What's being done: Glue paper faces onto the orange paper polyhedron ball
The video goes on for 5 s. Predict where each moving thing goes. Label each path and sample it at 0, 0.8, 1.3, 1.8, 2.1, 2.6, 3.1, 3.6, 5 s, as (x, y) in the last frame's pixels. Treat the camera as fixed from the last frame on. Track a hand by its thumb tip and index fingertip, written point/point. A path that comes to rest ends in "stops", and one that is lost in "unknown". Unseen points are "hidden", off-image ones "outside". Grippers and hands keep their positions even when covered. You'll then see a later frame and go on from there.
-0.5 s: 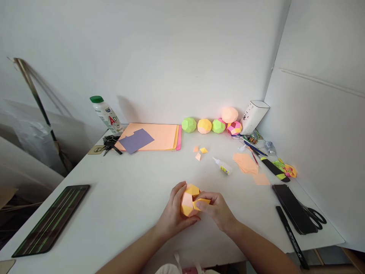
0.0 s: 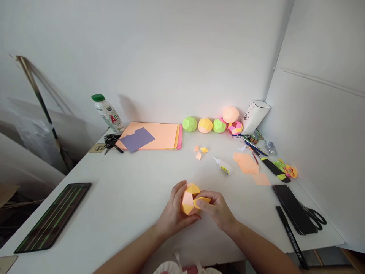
left hand: (196, 214)/(189, 186) (197, 215)/(189, 185) (200, 223)/(192, 186) (200, 220)/(195, 190) (199, 217)/(195, 190) (199, 216)/(195, 189) (198, 211)/(187, 180) (194, 204)/(188, 184) (195, 211)/(189, 184)
right hand: (197, 202)/(194, 206) (200, 196)/(199, 196) (200, 197)/(200, 204) (196, 199)/(197, 205) (196, 198)/(200, 206) (194, 200)/(196, 206) (200, 191)/(199, 197) (197, 194)/(194, 198) (194, 202)/(195, 207)

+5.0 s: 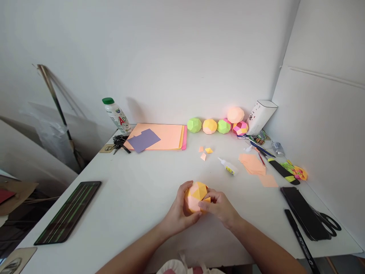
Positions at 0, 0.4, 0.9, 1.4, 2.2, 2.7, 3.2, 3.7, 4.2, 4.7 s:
left hand: (200, 212)/(194, 184) (201, 212)/(194, 185) (199, 211)/(193, 184) (200, 212)/(193, 183) (200, 214)/(197, 186) (201, 211)/(200, 189) (202, 210)/(201, 189) (203, 213)/(201, 190) (201, 211)/(202, 191) (200, 209)/(198, 188)
right hand: (199, 203)/(200, 208) (198, 203)/(201, 209) (200, 206)/(206, 202) (203, 204)/(206, 197) (202, 201)/(205, 189) (201, 200)/(205, 188) (201, 200)/(205, 191) (199, 202)/(205, 194) (199, 200)/(203, 195) (201, 206)/(201, 191)

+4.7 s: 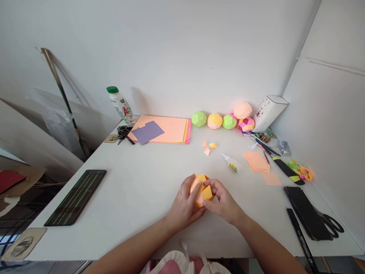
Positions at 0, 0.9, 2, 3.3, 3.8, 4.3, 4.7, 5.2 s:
left hand: (202, 203)/(202, 182) (202, 202)/(201, 183) (201, 204)/(193, 176) (197, 201)/(191, 176) (201, 202)/(196, 177) stops

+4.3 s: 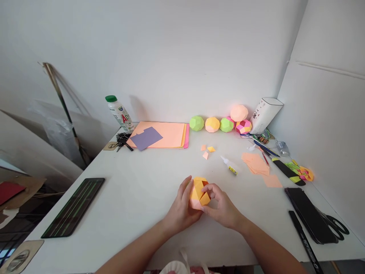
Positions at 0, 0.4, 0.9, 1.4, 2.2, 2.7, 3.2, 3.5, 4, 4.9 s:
orange and peach open paper polyhedron ball: (199, 193) (199, 193) (198, 193) (198, 194) (197, 194) (196, 193) (195, 189) (199, 191) (199, 193) (200, 209)
left hand: (198, 207)/(194, 181) (199, 204)/(193, 180) (199, 203)/(192, 180) (196, 198)/(192, 180) (192, 192)/(189, 179) (191, 191)/(188, 179) (185, 186)/(184, 177) (190, 189)/(188, 178) (193, 194)/(191, 180) (198, 215)/(203, 194)
right hand: (203, 207)/(203, 194) (203, 208)/(202, 196) (202, 209)/(202, 198) (202, 210)/(201, 196) (203, 204)/(203, 186) (211, 192)/(209, 188) (217, 182)/(216, 191) (202, 202)/(205, 181) (200, 205)/(201, 185) (205, 213)/(199, 207)

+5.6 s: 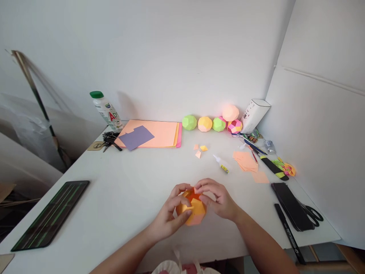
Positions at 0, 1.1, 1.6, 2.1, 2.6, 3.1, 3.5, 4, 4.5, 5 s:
small white glue bottle with yellow label: (222, 164) (199, 180) (195, 185) (195, 190) (194, 189) (195, 188) (195, 188) (196, 177) (194, 177) (192, 177)
left hand: (190, 207)/(189, 211) (189, 203)/(191, 208) (188, 201)/(190, 206) (189, 201)/(193, 202) (189, 201)/(189, 204) (189, 202)/(189, 206) (188, 202)/(188, 206) (188, 202)/(188, 206) (187, 201)/(188, 205) (185, 200)/(186, 204)
right hand: (204, 192)/(198, 191) (198, 183)/(200, 177) (192, 192)/(199, 181) (192, 201)/(199, 187) (191, 201)/(201, 188) (192, 198)/(203, 188) (192, 198)/(203, 188) (195, 177)/(204, 173) (192, 170)/(200, 173) (193, 167)/(195, 173)

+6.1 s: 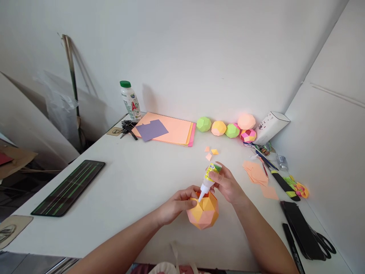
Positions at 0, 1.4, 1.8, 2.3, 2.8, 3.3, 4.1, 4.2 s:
orange and peach open paper polyhedron ball: (202, 211) (203, 211) (200, 205) (199, 215) (197, 219) stops
small white glue bottle with yellow label: (210, 177) (216, 179) (225, 165) (230, 180) stops
left hand: (198, 203)/(193, 207) (198, 202)/(193, 206) (195, 204)/(191, 209) (196, 214)/(193, 217) (199, 218)/(195, 222) (197, 217)/(196, 220) stops
right hand: (208, 173)/(211, 175) (215, 183)/(214, 177) (225, 170)/(234, 173) (222, 182)/(222, 186) (203, 216)/(197, 217) (205, 213)/(203, 215) (207, 213)/(204, 219) (207, 213)/(204, 219)

